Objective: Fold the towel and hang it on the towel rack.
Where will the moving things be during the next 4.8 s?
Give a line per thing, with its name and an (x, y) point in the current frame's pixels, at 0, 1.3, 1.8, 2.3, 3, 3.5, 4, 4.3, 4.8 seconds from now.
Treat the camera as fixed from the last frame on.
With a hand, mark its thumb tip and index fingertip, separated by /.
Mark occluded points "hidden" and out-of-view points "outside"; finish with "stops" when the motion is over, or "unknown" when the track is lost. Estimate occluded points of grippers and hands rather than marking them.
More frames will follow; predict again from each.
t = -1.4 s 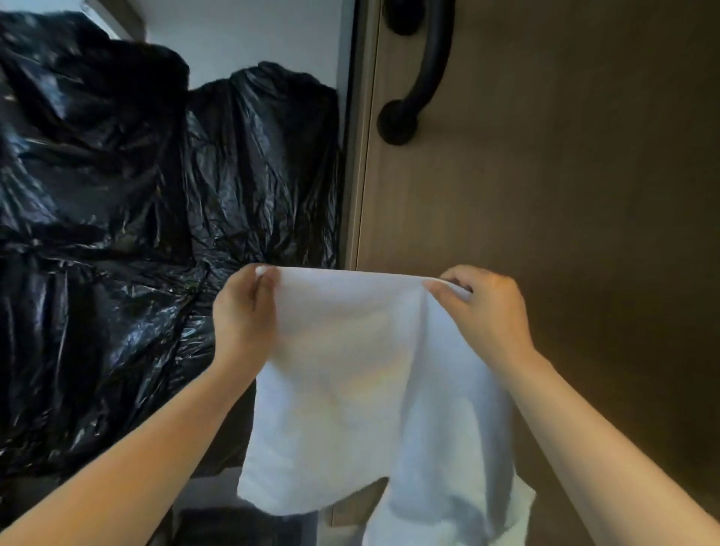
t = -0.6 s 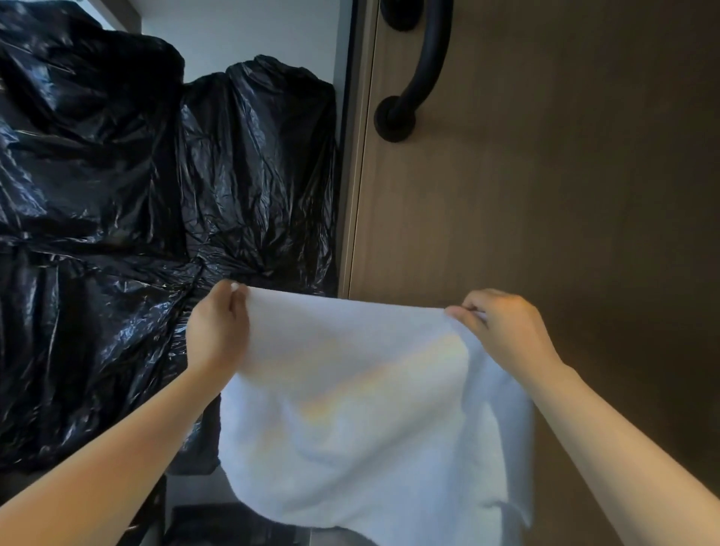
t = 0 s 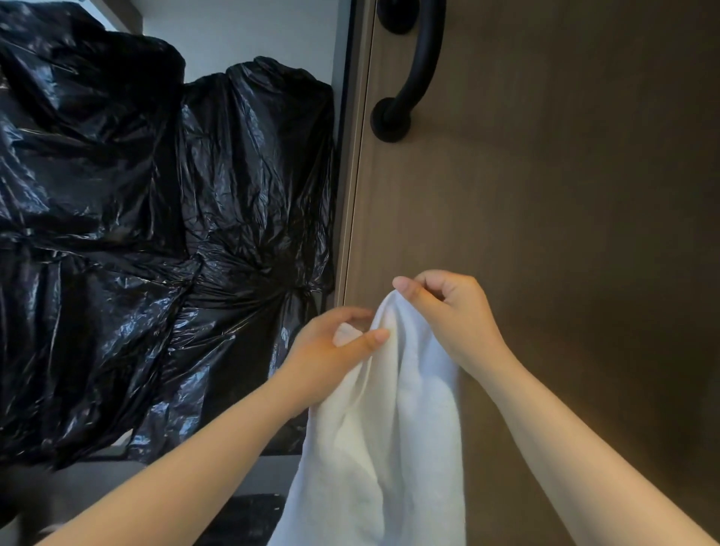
white towel: (382, 439) (388, 443) (375, 472) (373, 477) (381, 493) outside outside outside outside
left hand: (384, 328)/(380, 320) (277, 285)/(267, 292) (372, 341)/(366, 323) (355, 331)/(355, 344) (356, 338)/(362, 349) (307, 509)/(316, 513) (306, 538)/(312, 533) (334, 520)/(337, 513) (353, 530)/(363, 519)
right hand: (396, 279)/(428, 314) (488, 354)/(491, 362) (413, 332)/(418, 343) (438, 365)/(439, 376) (435, 354)/(422, 366) (406, 507)/(394, 496) (369, 544)/outside (366, 516)/(367, 540) (375, 515)/(373, 539)

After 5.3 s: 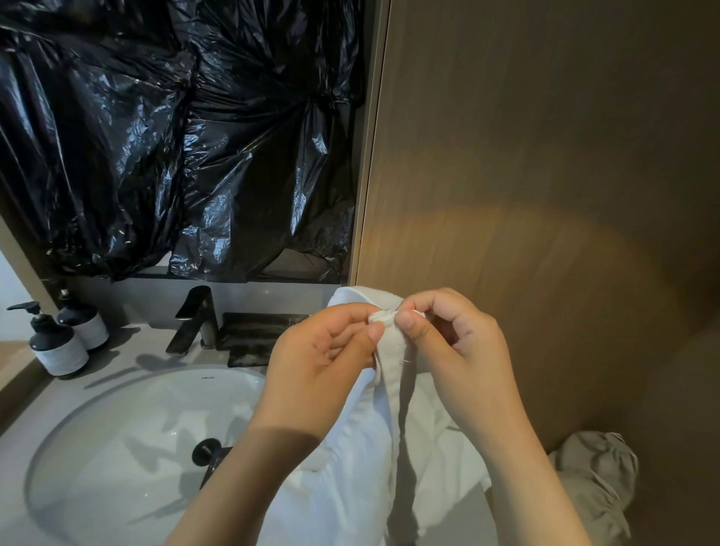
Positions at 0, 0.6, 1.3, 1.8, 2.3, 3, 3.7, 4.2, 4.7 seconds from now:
white towel: (351, 439) (361, 421) (378, 307) (390, 298) (420, 204) (409, 223) (382, 333) (382, 344) (397, 341)
left hand: (381, 327)/(398, 320) (378, 298)/(393, 284) (288, 129)/(300, 132) (268, 126)/(277, 130) (274, 19)/(285, 33) (311, 11)/(322, 16) (423, 225)/(423, 218) (404, 268)/(408, 255) (424, 276)/(388, 297)
right hand: (398, 311)/(393, 323) (393, 291)/(402, 310) (474, 231)/(500, 265) (529, 196)/(553, 223) (609, 55)/(630, 42) (596, 99)/(608, 88) (439, 236)/(427, 244) (433, 239)/(424, 241) (462, 220)/(470, 247)

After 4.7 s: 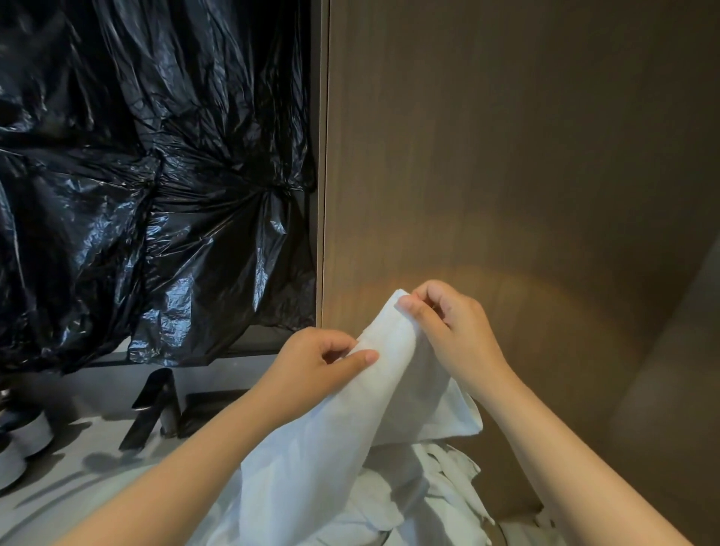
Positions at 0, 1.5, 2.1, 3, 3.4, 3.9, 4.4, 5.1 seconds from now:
white towel: (354, 417) (435, 342) (400, 317) (349, 392) (345, 416) (349, 412) (353, 424) (397, 384)
left hand: (375, 349)/(345, 370) (331, 281)/(307, 311) (296, 190)/(278, 212) (371, 262)/(373, 260) (376, 299)/(375, 286) (347, 332)/(337, 318) (366, 338)/(365, 339) (351, 359)/(345, 371)
right hand: (403, 295)/(413, 319) (543, 153)/(532, 161) (576, 204)/(566, 205) (439, 263)/(435, 247) (391, 321)/(382, 333) (385, 310)/(378, 321) (384, 297)/(376, 305) (468, 215)/(455, 224)

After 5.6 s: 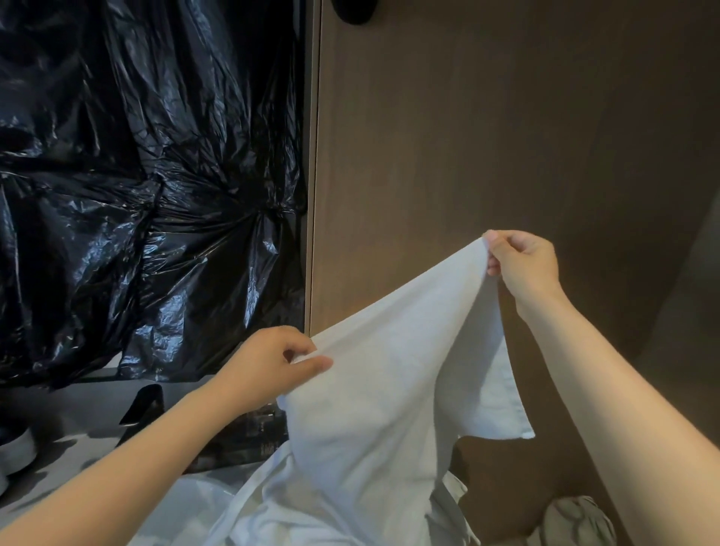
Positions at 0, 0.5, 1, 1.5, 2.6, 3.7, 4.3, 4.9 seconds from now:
white towel: (405, 383) (397, 415) (378, 422) (378, 420) (372, 283) (375, 340) (377, 399) (359, 456)
left hand: (332, 359)/(307, 374) (323, 382)/(304, 386) (280, 407)/(266, 398) (263, 421)/(251, 432) (258, 147)/(254, 144) (273, 214)/(264, 226) (295, 285)/(296, 299) (304, 369)/(317, 376)
right hand: (490, 231)/(479, 244) (480, 259)/(473, 273) (457, 276)/(450, 293) (457, 277)/(450, 292) (512, 163)/(513, 168) (499, 232)/(500, 245) (475, 299)/(472, 291) (426, 375)/(417, 364)

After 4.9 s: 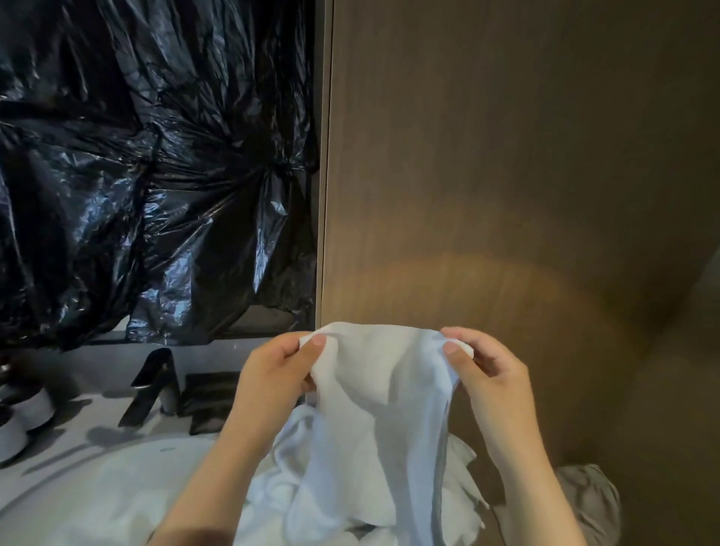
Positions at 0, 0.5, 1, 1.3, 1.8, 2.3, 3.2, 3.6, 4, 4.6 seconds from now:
white towel: (377, 428) (358, 442) (357, 461) (354, 459) (351, 465) (353, 460) (288, 366) (285, 377) (347, 382) (351, 381)
left hand: (317, 337)/(331, 344) (336, 361)/(351, 366) (339, 379)/(356, 382) (333, 373)/(351, 376) (351, 388)/(367, 378) (329, 388)/(341, 376) (274, 247)/(289, 235) (270, 249)/(282, 239) (259, 260)/(271, 245) (286, 260)/(294, 244)
right hand: (449, 346)/(441, 334) (380, 387)/(374, 363) (371, 397)/(373, 387) (378, 391)/(377, 391) (366, 387)/(365, 388) (376, 397)/(364, 385) (360, 350)/(352, 315) (354, 366)/(380, 378) (389, 264)/(426, 273) (423, 293)/(415, 303)

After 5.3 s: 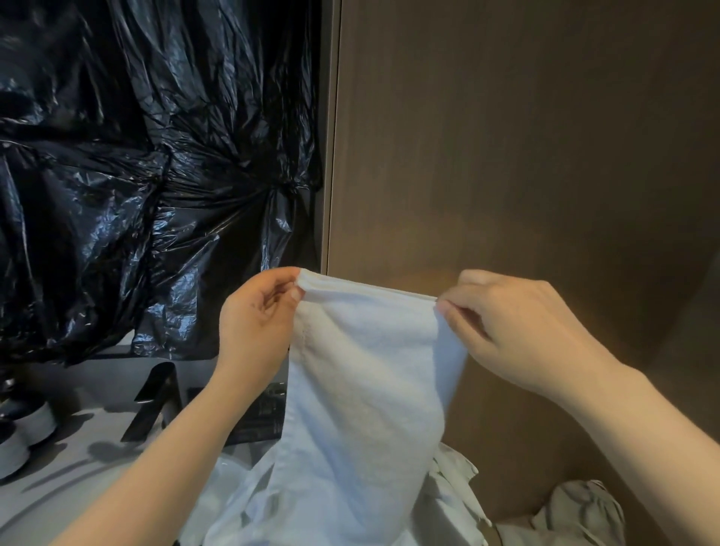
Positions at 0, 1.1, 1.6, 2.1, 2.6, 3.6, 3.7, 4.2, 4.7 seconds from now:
white towel: (362, 400) (368, 409) (366, 397) (375, 397) (358, 413) (328, 441) (323, 471) outside outside
left hand: (295, 287)/(306, 271) (321, 292)/(331, 272) (305, 276)/(310, 259) (309, 279)/(314, 257) (351, 274)/(354, 249) (300, 368)/(287, 390) (310, 379)/(298, 399) (371, 502)/(350, 508) (384, 491)/(363, 495)
right hand: (435, 303)/(432, 316) (375, 328)/(382, 332) (444, 314)/(474, 334) (443, 286)/(454, 278) (383, 280)/(390, 292) (441, 302)/(440, 336) (449, 335)/(444, 364) (490, 507)/(484, 534) (481, 517)/(479, 536)

